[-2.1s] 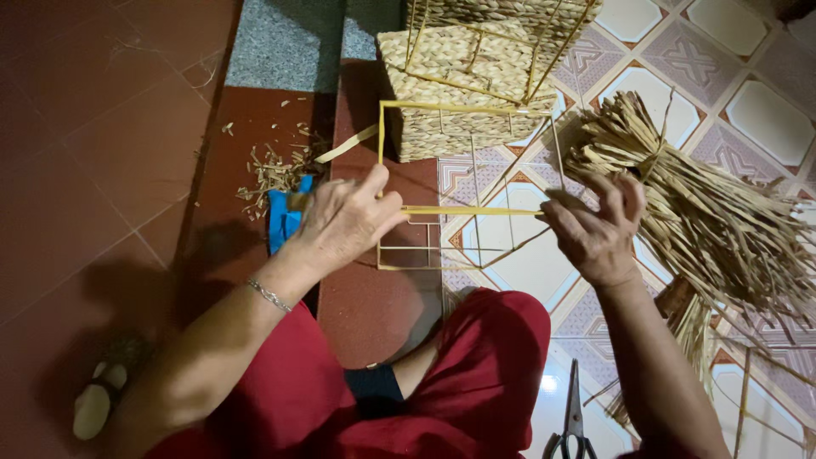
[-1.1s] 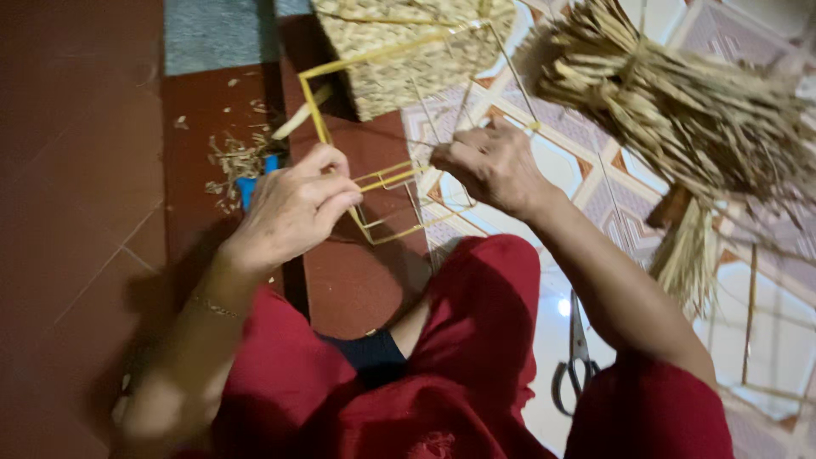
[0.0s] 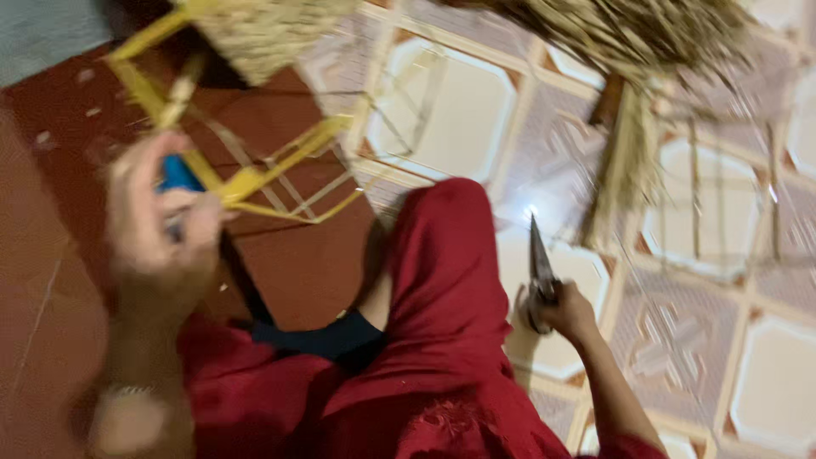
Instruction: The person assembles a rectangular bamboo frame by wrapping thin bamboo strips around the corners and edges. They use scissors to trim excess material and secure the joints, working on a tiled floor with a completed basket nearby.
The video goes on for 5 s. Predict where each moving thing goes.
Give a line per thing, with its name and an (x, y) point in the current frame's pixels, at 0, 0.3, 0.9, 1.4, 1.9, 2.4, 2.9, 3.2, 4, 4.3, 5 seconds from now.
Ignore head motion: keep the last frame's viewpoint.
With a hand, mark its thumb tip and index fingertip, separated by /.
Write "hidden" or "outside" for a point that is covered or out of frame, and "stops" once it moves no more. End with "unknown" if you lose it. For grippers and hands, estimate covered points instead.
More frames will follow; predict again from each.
rectangular wire basket frame with yellow taped edges: (268, 105) (304, 69) (275, 32) (275, 32) (275, 32) (275, 32) (299, 59) (288, 67) (240, 83) (256, 94) (238, 97)
black-handled scissors: (541, 278) (563, 250) (340, 256) (261, 232) (265, 226) (436, 224) (536, 227) (525, 233) (382, 356) stops
roll of yellow tape: hidden hidden (191, 182) (197, 187) (222, 207) (242, 224) (286, 204) (231, 197) (218, 220) (185, 204) (177, 232)
left hand: (209, 197)/(168, 128) (244, 184)/(228, 146) (218, 155)/(214, 161) (217, 164)/(218, 170) (230, 170)/(227, 175) (248, 223)/(239, 227) (286, 202)/(284, 203) (231, 184)/(234, 194) (216, 199)/(212, 197) (176, 176)/(174, 172) (191, 206)/(185, 203)
right hand: (534, 299)/(557, 293) (557, 264)/(566, 250) (407, 277)/(373, 234) (341, 245)/(318, 202) (327, 239)/(317, 200) (473, 266)/(459, 205) (535, 249)/(561, 224) (526, 255)/(539, 236) (401, 24)/outside (377, 98)/(390, 9) (237, 208)/(219, 172)

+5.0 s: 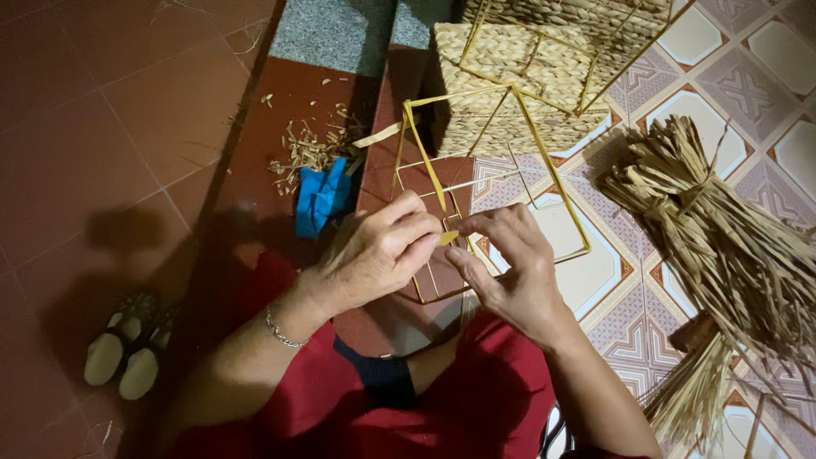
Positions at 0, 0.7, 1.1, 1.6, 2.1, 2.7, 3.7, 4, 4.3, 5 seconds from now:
black-handled scissors: (552, 431) (552, 431) (552, 431) (552, 431) (552, 431) (552, 431) (552, 431) (552, 431) (552, 431) (562, 409)
roll of yellow tape: (414, 245) (406, 250) (396, 239) (397, 197) (398, 199) hidden (422, 239) (422, 246) (420, 254) (414, 233)
left hand: (435, 237)/(433, 233) (419, 259)/(422, 209) (407, 231)/(415, 206) (443, 183)/(429, 186) (438, 185)/(432, 181) (436, 184)/(433, 189) (457, 187)/(445, 195) (455, 189)/(447, 195) (450, 201)/(449, 205) (430, 208)/(425, 168)
right hand: (453, 255)/(463, 229) (476, 237)/(475, 235) (504, 202)/(505, 202) (522, 170)/(528, 169) (515, 172)/(523, 168) (513, 176)/(508, 169) (505, 172)/(510, 174) (516, 185)/(510, 160) (650, 322)/(646, 316) (545, 430)/(572, 424)

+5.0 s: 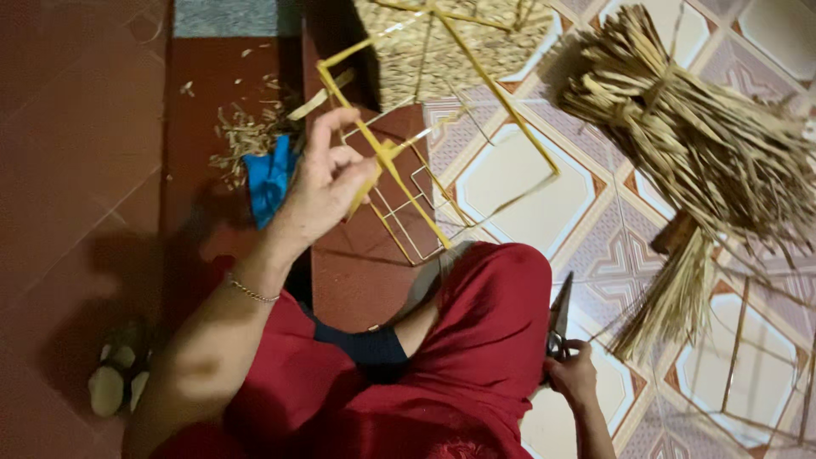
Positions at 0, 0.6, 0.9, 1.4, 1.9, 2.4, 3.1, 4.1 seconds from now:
rectangular wire basket frame with yellow taped edges: (433, 134) (442, 128) (439, 124) (441, 119) (441, 119) (441, 119) (441, 119) (435, 129)
black-handled scissors: (557, 331) (541, 313) (481, 243) (426, 201) (423, 198) (422, 194) (441, 209) (574, 329)
roll of yellow tape: (360, 194) (364, 193) (372, 180) (372, 198) (377, 190) (374, 197) (360, 214) (362, 208)
left hand: (369, 162)/(354, 118) (386, 156)/(375, 162) (386, 156)/(380, 153) (390, 161)/(384, 156) (391, 159)/(384, 158) (391, 160)/(388, 162) (394, 190)/(394, 185) (374, 164)/(379, 158)
right hand: (547, 352)/(572, 341) (528, 332)/(553, 288) (495, 276)/(505, 228) (458, 237)/(467, 184) (453, 237)/(459, 183) (458, 229)/(461, 178) (467, 240)/(471, 185) (568, 347)/(592, 335)

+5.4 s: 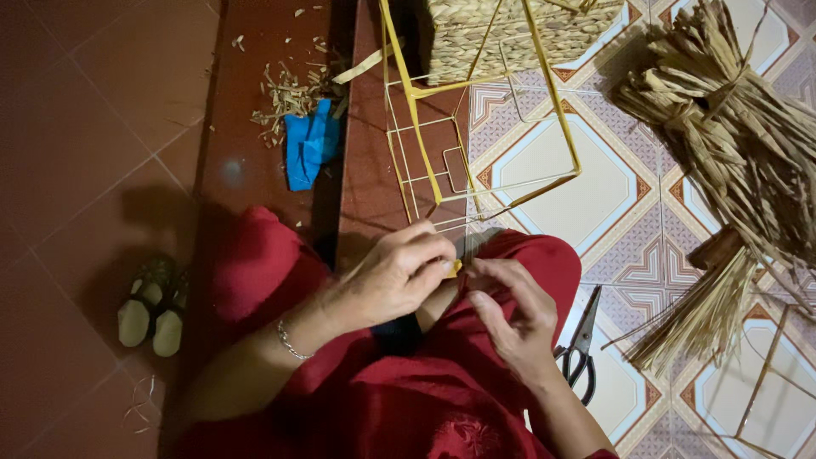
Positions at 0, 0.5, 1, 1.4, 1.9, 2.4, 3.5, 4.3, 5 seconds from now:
roll of yellow tape: (433, 272) (438, 274) (447, 280) (472, 245) (480, 246) (416, 245) hidden (329, 208) hidden
left hand: (448, 266)/(449, 262) (464, 280)/(463, 269) (454, 303)/(458, 265) (489, 264)/(492, 241) (487, 264)/(492, 240) (457, 245)/(445, 231) (419, 205)/(433, 190) (419, 188)/(426, 177) (447, 207)/(441, 209)
right hand: (472, 293)/(481, 267) (485, 273)/(482, 270) (556, 228)/(557, 230) (575, 186)/(578, 190) (571, 180)/(594, 177) (567, 178)/(588, 178) (567, 177)/(550, 173) (541, 174)/(552, 172) (605, 236)/(618, 218)

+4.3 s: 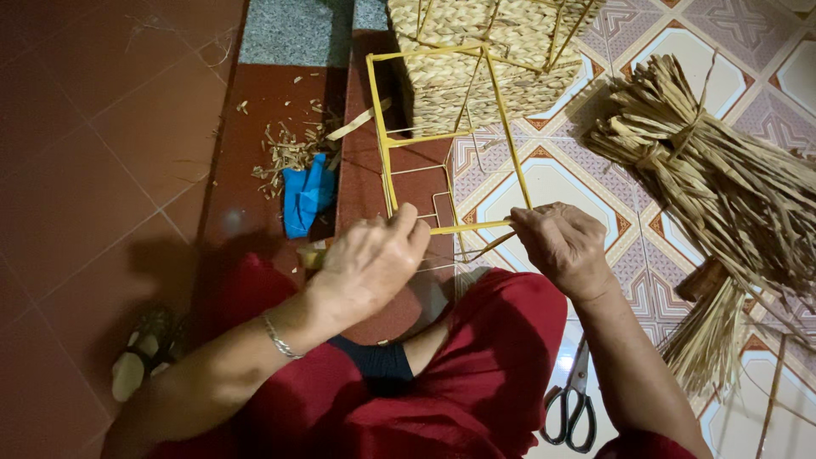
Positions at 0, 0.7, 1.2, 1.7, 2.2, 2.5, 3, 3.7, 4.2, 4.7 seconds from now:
rectangular wire basket frame with yellow taped edges: (446, 153) (445, 169) (437, 191) (450, 170) (449, 142) (449, 141) (449, 141) (449, 141) (449, 141) (394, 193)
black-handled scissors: (573, 393) (573, 393) (571, 401) (596, 390) (484, 348) (419, 322) (359, 289) (469, 315) (563, 378) (535, 371)
roll of yellow tape: (316, 255) hidden hidden (396, 249) (382, 244) (376, 246) (378, 247) (400, 290) (414, 269) (349, 234)
left hand: (399, 234)/(406, 223) (424, 249)/(418, 252) (423, 250)/(424, 241) (412, 253)/(408, 233) (409, 235)/(413, 226) (403, 232)/(410, 226) (410, 236)/(408, 229) (412, 282)/(413, 281) (421, 260)/(418, 260) (349, 182)/(350, 185)
right hand: (512, 217)/(521, 215) (584, 272)/(594, 255) (552, 435)/(577, 426) (595, 393)/(603, 395) (549, 386)/(502, 343) (520, 371)/(469, 325) (486, 347)/(462, 286) (560, 381)/(553, 339) (574, 408)/(604, 396) (576, 358)/(593, 353)

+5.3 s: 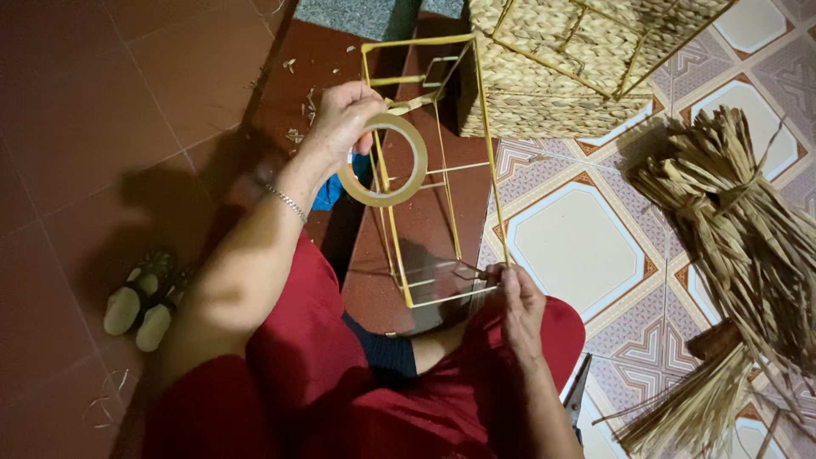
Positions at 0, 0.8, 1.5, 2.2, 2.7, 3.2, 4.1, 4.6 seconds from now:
roll of yellow tape: (381, 159) (373, 245) (412, 330) (447, 318) (446, 311) (408, 310) (355, 298) (330, 292)
left hand: (383, 103)/(382, 110) (405, 215)/(407, 212) (422, 342)/(428, 330) (462, 332)/(467, 291) (456, 327)/(462, 297) (431, 321)/(429, 303) (391, 291)/(405, 275) (397, 291)/(401, 284)
right hand: (507, 271)/(491, 272) (522, 276)/(520, 266) (450, 329)/(455, 323) (518, 286)/(519, 290) (509, 281)/(513, 284) (506, 276)/(524, 276) (501, 277)/(498, 271) (493, 276)/(495, 268)

